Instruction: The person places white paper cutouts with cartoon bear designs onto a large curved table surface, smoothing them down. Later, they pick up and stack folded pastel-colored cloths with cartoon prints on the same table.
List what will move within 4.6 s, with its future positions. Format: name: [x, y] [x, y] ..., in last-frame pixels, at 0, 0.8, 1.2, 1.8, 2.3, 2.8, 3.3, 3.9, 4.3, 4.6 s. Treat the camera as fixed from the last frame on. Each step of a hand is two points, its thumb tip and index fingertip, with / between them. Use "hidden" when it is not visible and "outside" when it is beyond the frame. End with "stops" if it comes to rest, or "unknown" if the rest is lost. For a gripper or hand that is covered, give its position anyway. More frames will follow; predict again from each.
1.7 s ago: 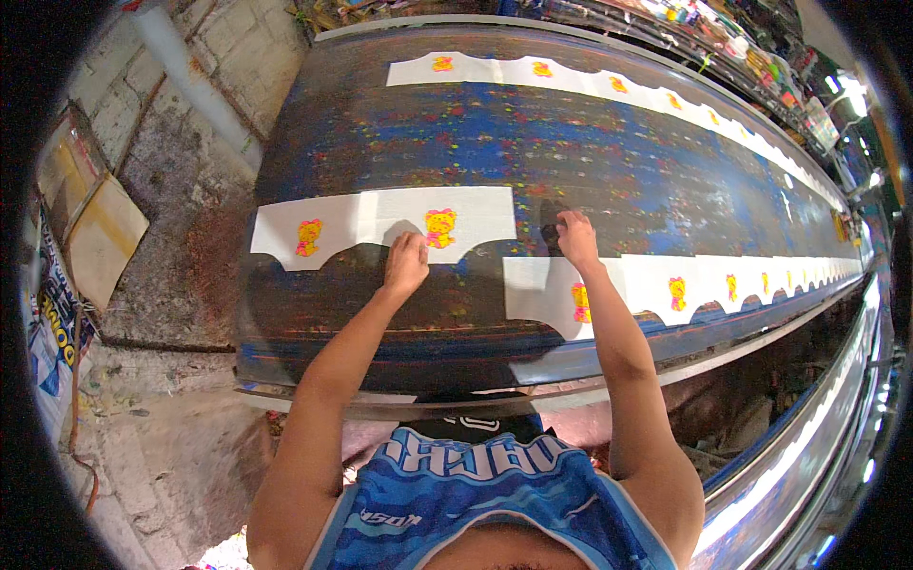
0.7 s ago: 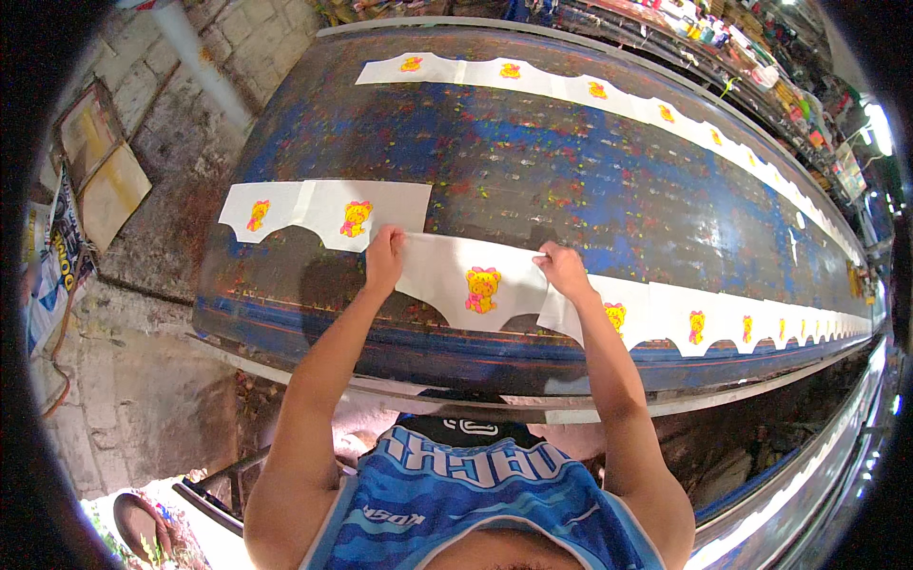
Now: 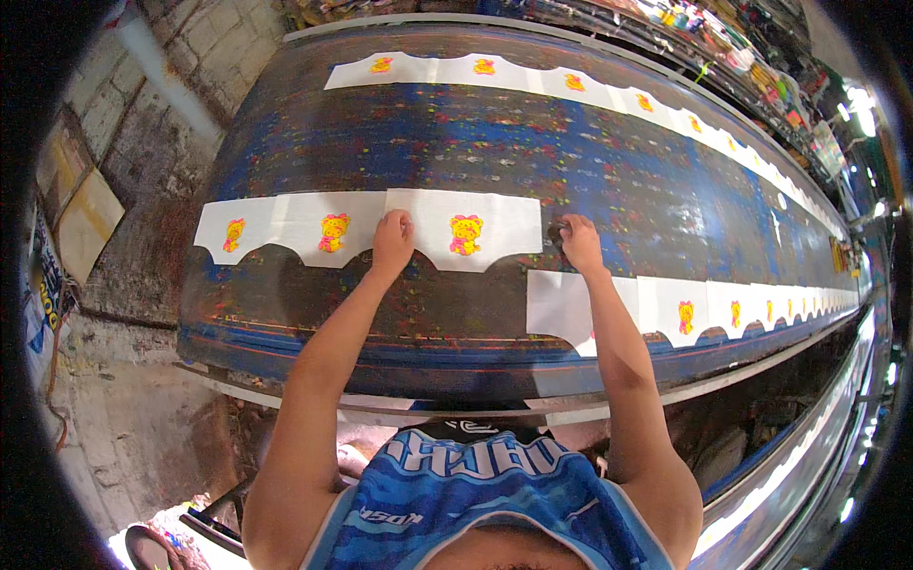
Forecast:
white bear-print cutout: [578, 311] [610, 317] [612, 295] [589, 237] stops
white bear-print cutout: [685, 313] [685, 313] [685, 313] [685, 313] [685, 313] [686, 313] [681, 284] [673, 249] stops
left hand: [411, 225]/[406, 217] [516, 273]/[514, 272] [514, 252]/[510, 250] [507, 215]/[502, 201] [592, 272]/[589, 264] [614, 282]/[612, 279] [615, 248]/[610, 245] [619, 238]/[615, 228] [674, 277]/[673, 271] [679, 284]/[679, 278]
right hand: [564, 232]/[565, 219] [615, 284]/[617, 270] [622, 263]/[623, 256] [630, 226]/[630, 214] [681, 271]/[682, 264] [687, 287]/[688, 277] [690, 260]/[691, 256] [701, 247]/[701, 236] [729, 279]/[731, 266] [728, 288]/[731, 275]

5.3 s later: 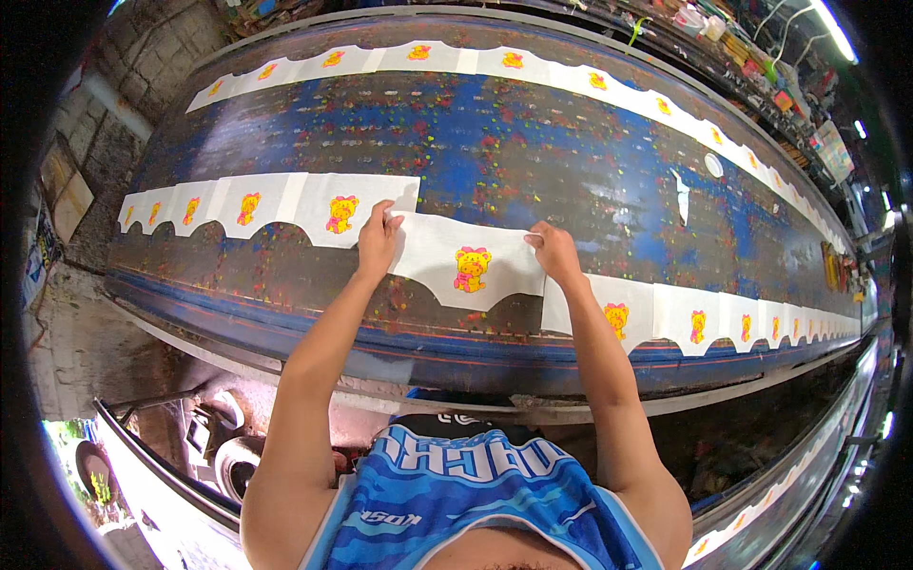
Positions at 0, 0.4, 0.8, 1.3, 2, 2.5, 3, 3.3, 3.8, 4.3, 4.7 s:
white bear-print cutout: [469, 264] [471, 222] stops
white bear-print cutout: [611, 316] [611, 316] [611, 316] [616, 319] [613, 320] [609, 271] [607, 241] stops
white bear-print cutout: [698, 323] [698, 323] [698, 323] [698, 323] [698, 323] [698, 323] [698, 323] [698, 323] [703, 324] [708, 319] [696, 266]
left hand: [399, 217]/[389, 205] [405, 181]/[396, 166] [436, 230]/[432, 216] [530, 269]/[526, 261] [519, 277]/[520, 276] [519, 222]/[515, 218] [526, 211]/[519, 197] [587, 259]/[584, 251] [626, 284]/[625, 280] [636, 280]/[635, 277] [624, 218]/[619, 212]
right hand: [534, 241]/[535, 234] [543, 201]/[542, 186] [604, 249]/[605, 235] [637, 291]/[638, 276] [632, 289]/[633, 281] [651, 245]/[648, 238] [651, 230]/[651, 219] [687, 265]/[690, 253] [701, 297]/[704, 286] [702, 291]/[703, 285] [705, 244]/[704, 238]

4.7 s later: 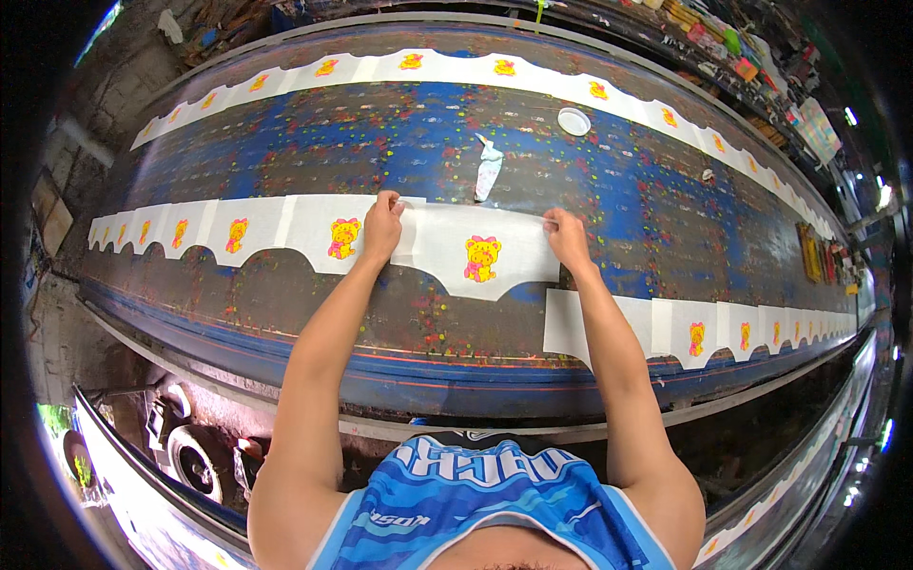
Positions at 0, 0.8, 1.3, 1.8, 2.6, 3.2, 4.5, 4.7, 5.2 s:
white bear-print cutout: [588, 325] [588, 325] [614, 336] [610, 290] [609, 259] stops
white bear-print cutout: [696, 336] [696, 336] [696, 336] [696, 336] [696, 336] [695, 336] [691, 268] stops
left hand: [400, 205]/[395, 198] [512, 287]/[510, 280] [535, 299]/[531, 298] [528, 243]/[519, 234] [589, 279]/[588, 269] [633, 302]/[630, 303] [673, 287]/[672, 280] [693, 301]/[692, 294] [706, 308]/[706, 307]
right hand: [546, 224]/[546, 216] [637, 287]/[640, 280] [632, 304]/[634, 291] [638, 259]/[639, 254] [684, 276]/[686, 267] [695, 311]/[697, 298] [730, 282]/[731, 275] [739, 301]/[740, 294] [743, 310]/[743, 304]

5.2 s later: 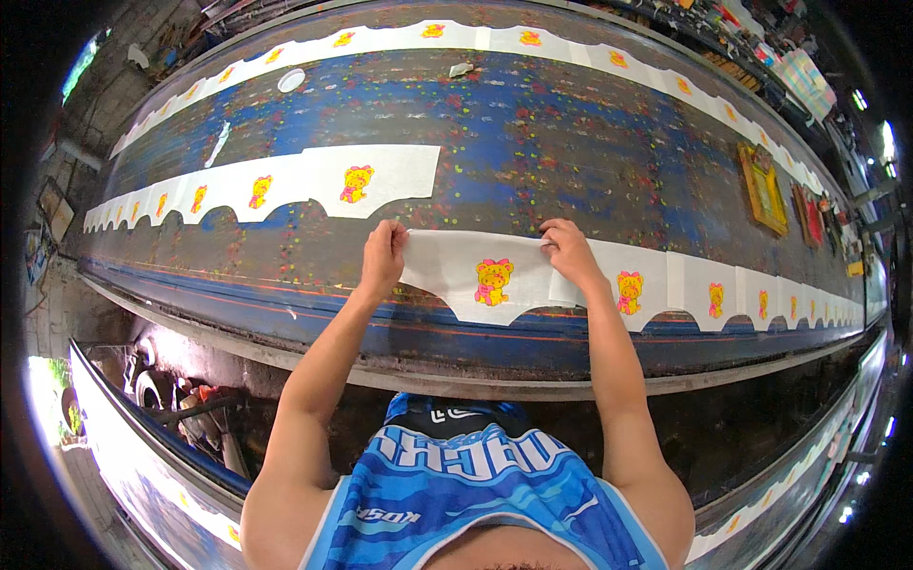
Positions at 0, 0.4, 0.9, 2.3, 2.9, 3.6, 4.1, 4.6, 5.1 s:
white bear-print cutout: [489, 276] [487, 214] [491, 185] stops
white bear-print cutout: [628, 289] [628, 289] [628, 289] [623, 239] [621, 205] stops
white bear-print cutout: [716, 298] [716, 298] [716, 298] [716, 298] [716, 298] [725, 298] [732, 301] [717, 233] [709, 225]
left hand: [401, 232]/[399, 231] [412, 170]/[403, 160] [427, 160]/[417, 145] [533, 191]/[525, 177] [558, 183]/[548, 164] [640, 251]/[639, 245] [661, 261]/[661, 257] [641, 182]/[637, 172] [641, 186]/[638, 174]
right hand: [545, 247]/[545, 238] [552, 192]/[553, 187] [568, 177]/[571, 162] [657, 217]/[657, 209] [673, 205]/[675, 195] [719, 276]/[721, 263] [718, 270]/[719, 263] [727, 216]/[727, 210] [726, 220]/[730, 209]

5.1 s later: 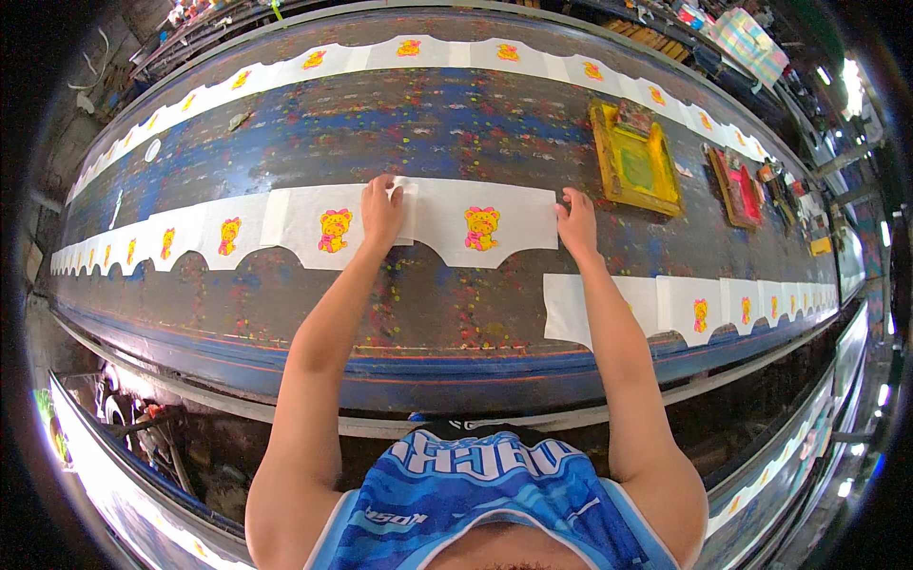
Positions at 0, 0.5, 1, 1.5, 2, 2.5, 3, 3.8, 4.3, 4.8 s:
white bear-print cutout: [588, 309] [588, 309] [616, 317] [607, 316] [615, 286] [607, 234] stops
white bear-print cutout: [700, 312] [700, 312] [700, 312] [700, 312] [700, 312] [700, 312] [700, 312] [705, 305] [686, 249] [685, 238]
left hand: [399, 191]/[391, 179] [500, 284]/[500, 280] [520, 270]/[519, 266] [513, 267]/[512, 267] [524, 228]/[522, 230] [514, 186]/[507, 178] [604, 266]/[600, 261] [642, 272]/[642, 270] [616, 211]/[609, 205] [621, 191]/[615, 189]
right hand: [559, 208]/[566, 193] [635, 272]/[637, 265] [637, 280]/[638, 271] [627, 278]/[630, 264] [637, 257]/[638, 252] [640, 210]/[641, 203] [690, 255]/[692, 250] [698, 276]/[697, 272] [693, 221]/[692, 220] [696, 213]/[695, 212]

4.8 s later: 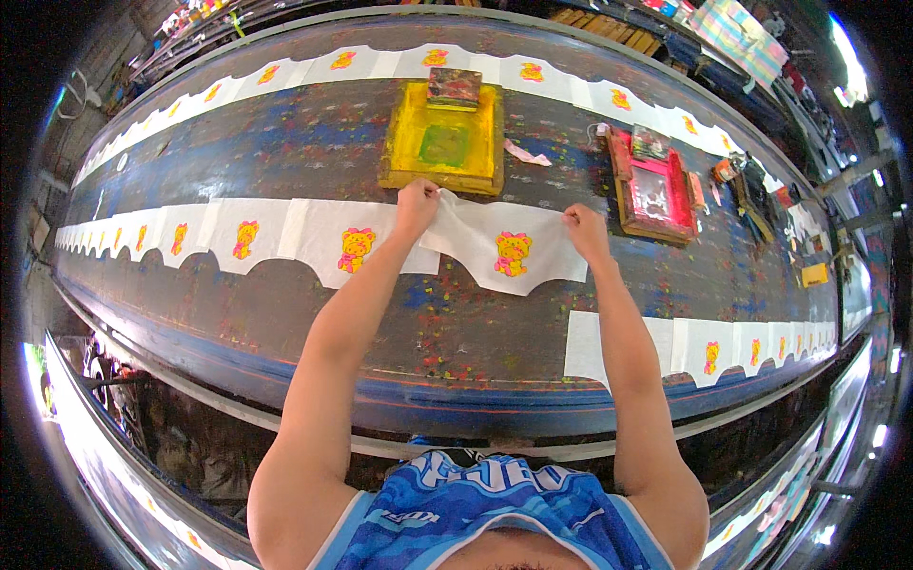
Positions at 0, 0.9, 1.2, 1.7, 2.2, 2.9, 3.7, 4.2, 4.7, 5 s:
white bear-print cutout: [613, 349] [613, 349] [613, 349] [613, 349] [637, 359] [637, 275] stops
white bear-print cutout: [710, 355] [710, 355] [710, 355] [710, 355] [710, 355] [710, 355] [710, 355] [716, 354] [723, 332] [720, 288]
left hand: [436, 192]/[432, 190] [422, 203]/[417, 190] [424, 219]/[419, 206] [530, 310]/[530, 298] [543, 313]/[544, 309] [553, 215]/[546, 207] [636, 310]/[634, 301] [645, 319]/[646, 315] [650, 294]/[650, 290] [646, 238]/[648, 228]
right hand: [567, 216]/[567, 215] [575, 216]/[576, 210] [591, 240]/[596, 228] [656, 312]/[660, 303] [652, 318]/[654, 306] [661, 245]/[665, 238] [708, 297]/[713, 287] [709, 322]/[713, 311] [717, 301]/[718, 298] [718, 259]/[717, 255]

